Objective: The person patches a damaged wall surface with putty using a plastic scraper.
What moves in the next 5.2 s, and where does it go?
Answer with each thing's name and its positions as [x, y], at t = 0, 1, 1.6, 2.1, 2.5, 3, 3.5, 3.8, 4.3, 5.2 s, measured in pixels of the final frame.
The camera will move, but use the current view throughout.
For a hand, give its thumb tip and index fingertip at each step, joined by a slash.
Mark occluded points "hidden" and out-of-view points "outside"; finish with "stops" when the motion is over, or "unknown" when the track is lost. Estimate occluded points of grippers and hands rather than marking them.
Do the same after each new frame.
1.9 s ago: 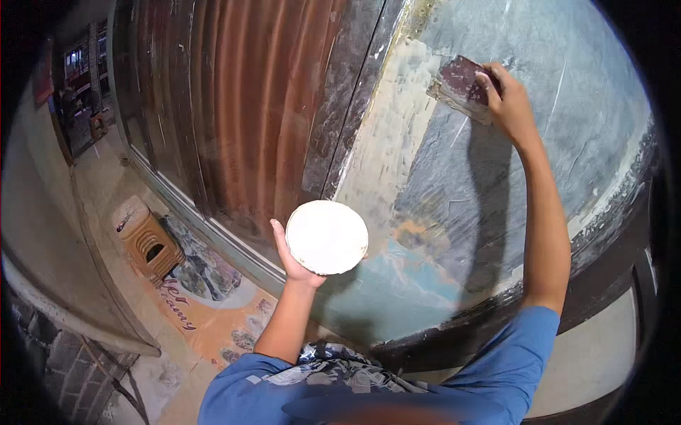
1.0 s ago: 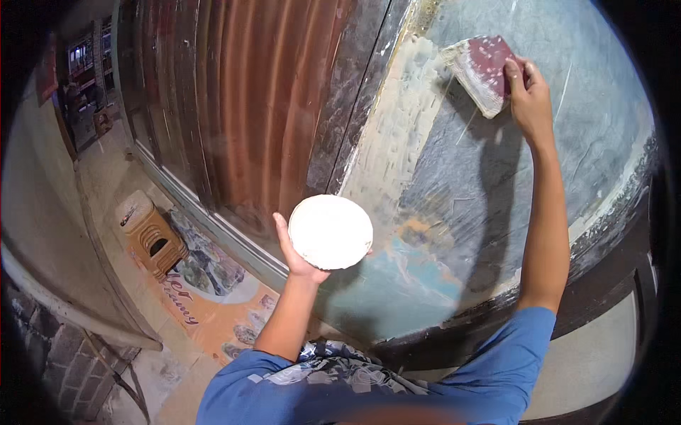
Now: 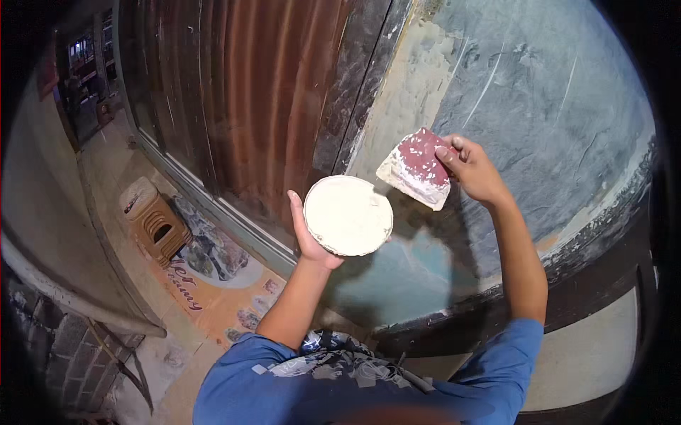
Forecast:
round tub of white putty: [347, 216] [359, 202] [353, 208] [351, 213] [348, 214] [353, 215] [354, 218] [349, 217] [347, 218] [351, 225]
maroon plastic scraper: [417, 168] [495, 42] [484, 57] [491, 48] [493, 45] [478, 59] [483, 53] [481, 54] [489, 43] [484, 58]
left hand: [287, 193]/[343, 179] [304, 182]/[354, 169] [299, 189]/[351, 176] [294, 196]/[341, 179] [293, 197]/[340, 181] [295, 199]/[343, 183] [294, 203]/[342, 186] [291, 203]/[341, 186] [288, 204]/[337, 186] [295, 209]/[344, 191]
right hand: [437, 149]/[431, 151] [509, 31]/[510, 28] [499, 42]/[501, 39] [508, 39]/[509, 37] [511, 38]/[509, 37] [498, 38]/[499, 37] [501, 36]/[501, 37] [497, 37]/[499, 39] [504, 30]/[503, 31] [503, 42]/[503, 43]

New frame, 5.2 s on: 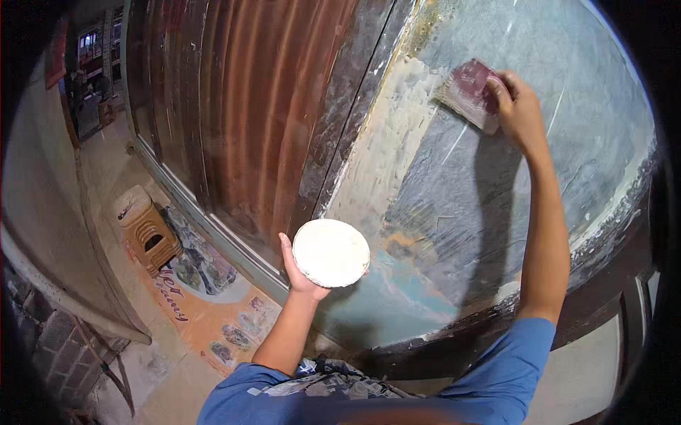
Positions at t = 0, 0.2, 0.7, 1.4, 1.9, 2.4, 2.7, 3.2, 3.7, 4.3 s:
round tub of white putty: [331, 253] [334, 253] [332, 252] [329, 254] [330, 255] [330, 260] [330, 262] [332, 277] [326, 276] [325, 278]
maroon plastic scraper: [470, 93] [474, 94] [484, 80] [466, 86] [483, 77] [485, 96] [396, 242] [388, 281] [397, 275] [383, 287]
left hand: [279, 235]/[327, 220] [281, 235]/[326, 221] [279, 234]/[327, 222] [277, 235]/[324, 222] [277, 238]/[324, 223] [274, 241]/[322, 226] [278, 240]/[328, 229] [284, 252]/[333, 244] [272, 259]/[321, 244] [271, 262]/[320, 246]
right hand: [490, 78]/[491, 78] [492, 78]/[493, 75] [502, 67]/[502, 67] [488, 70]/[490, 71] [502, 66]/[501, 65] [504, 90]/[500, 89] [418, 225]/[416, 215] [402, 266]/[401, 256] [421, 268]/[416, 261] [402, 277]/[397, 272]

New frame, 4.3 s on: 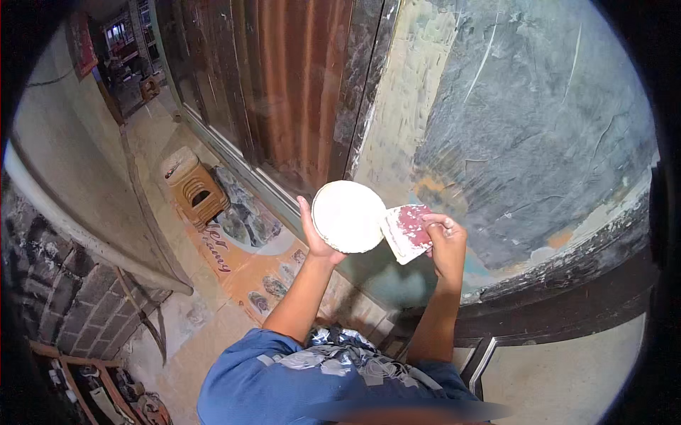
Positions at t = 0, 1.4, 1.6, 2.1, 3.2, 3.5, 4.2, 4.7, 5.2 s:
round tub of white putty: [348, 217] [303, 217] [301, 226] [303, 229] [306, 226] [309, 226] [322, 224] [334, 224] [339, 226]
maroon plastic scraper: [408, 232] [434, 202] [420, 206] [418, 206] [424, 199] [423, 196] [417, 198] [389, 222] [406, 217]
left hand: [295, 198]/[344, 185] [255, 207]/[294, 190] [253, 220]/[292, 200] [254, 225]/[293, 203] [260, 221]/[296, 201] [262, 220]/[300, 200] [273, 215]/[311, 198] [288, 209]/[332, 197] [291, 213]/[334, 199]
right hand: [427, 223]/[422, 217] [451, 204]/[454, 197] [435, 209]/[438, 201] [431, 207]/[432, 200] [434, 205]/[436, 197] [435, 205]/[435, 196] [430, 203]/[432, 198] [402, 209]/[399, 201] [413, 206]/[409, 198]

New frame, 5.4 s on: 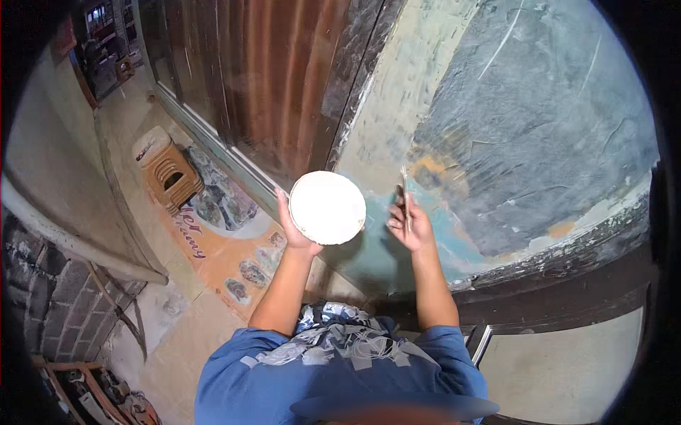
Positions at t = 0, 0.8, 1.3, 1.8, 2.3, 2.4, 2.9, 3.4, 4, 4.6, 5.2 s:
round tub of white putty: [327, 207] [315, 209] [308, 210] [309, 208] [312, 207] [312, 208] [311, 209] [312, 209] [323, 210] [324, 212] [334, 215]
maroon plastic scraper: [406, 197] [415, 186] [412, 185] [412, 192] [419, 182] [425, 178] [421, 175] [416, 184] [393, 209] [386, 212] [395, 214]
right hand: [412, 199]/[402, 190] [427, 194]/[429, 186] [427, 194]/[428, 184] [424, 195]/[424, 187] [431, 193]/[429, 181] [435, 190]/[434, 179] [431, 186]/[432, 175] [429, 193]/[429, 183] [411, 193]/[408, 190] [402, 196]/[400, 192] [409, 202]/[405, 199]

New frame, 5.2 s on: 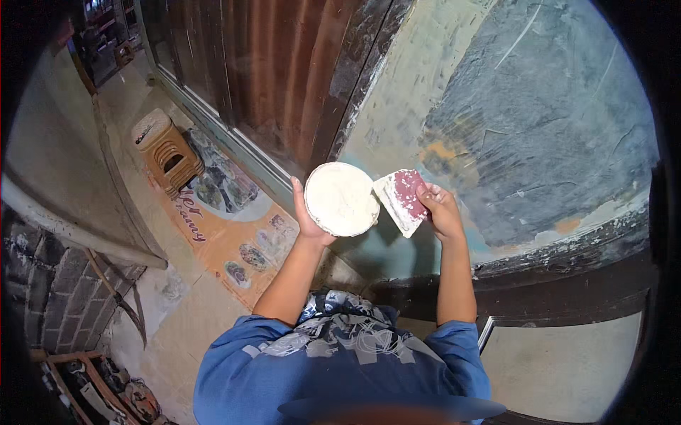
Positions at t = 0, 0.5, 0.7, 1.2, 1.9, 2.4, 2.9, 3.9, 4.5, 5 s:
round tub of white putty: [342, 199] [340, 197] [337, 197] [331, 197] [329, 198] [319, 196] stops
maroon plastic scraper: [403, 200] [439, 170] [431, 165] [439, 158] [425, 168] [426, 160] [435, 154] [438, 152] [417, 176] [425, 166]
left hand: [290, 179]/[342, 167] [286, 180]/[337, 166] [285, 181]/[335, 167] [281, 182]/[328, 167] [277, 182]/[325, 167] [267, 184]/[313, 165] stops
right hand: [419, 188]/[414, 185] [453, 171]/[455, 166] [445, 172]/[448, 167] [448, 169]/[451, 163] [439, 179]/[438, 169] [440, 177]/[439, 163] [445, 171]/[444, 159] [451, 168]/[452, 155] [434, 182]/[432, 172] [438, 173]/[438, 164]

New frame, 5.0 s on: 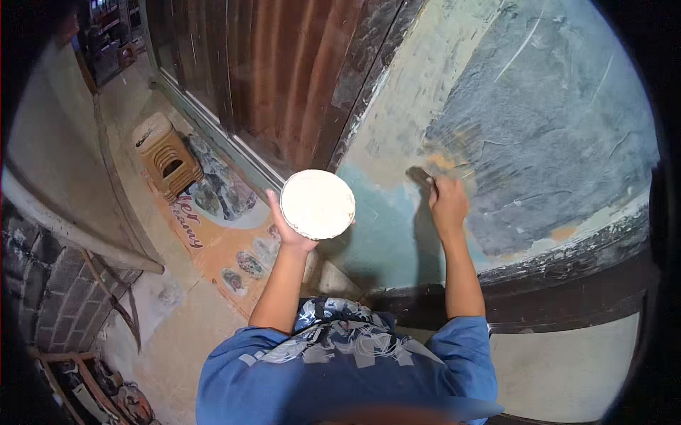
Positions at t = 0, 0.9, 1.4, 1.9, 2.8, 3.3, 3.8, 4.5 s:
round tub of white putty: [317, 205] [314, 208] [313, 202] [311, 194] [314, 195] [307, 196] [309, 194] [311, 192]
maroon plastic scraper: [422, 176] [425, 170] [433, 161] [442, 160] [390, 195] [456, 160] [439, 154] [436, 161]
left hand: [265, 193]/[310, 177] [263, 195]/[308, 178] [260, 189]/[307, 171] [257, 175]/[308, 162] [262, 170]/[316, 162] [255, 173]/[306, 163] [256, 172]/[307, 161] [261, 169]/[313, 159]
right hand: [435, 183]/[435, 175] [435, 180]/[437, 172] [447, 173]/[447, 163] [454, 168]/[458, 160] [405, 183]/[403, 169] [474, 162]/[474, 156] [453, 161]/[456, 152] [450, 173]/[449, 157]

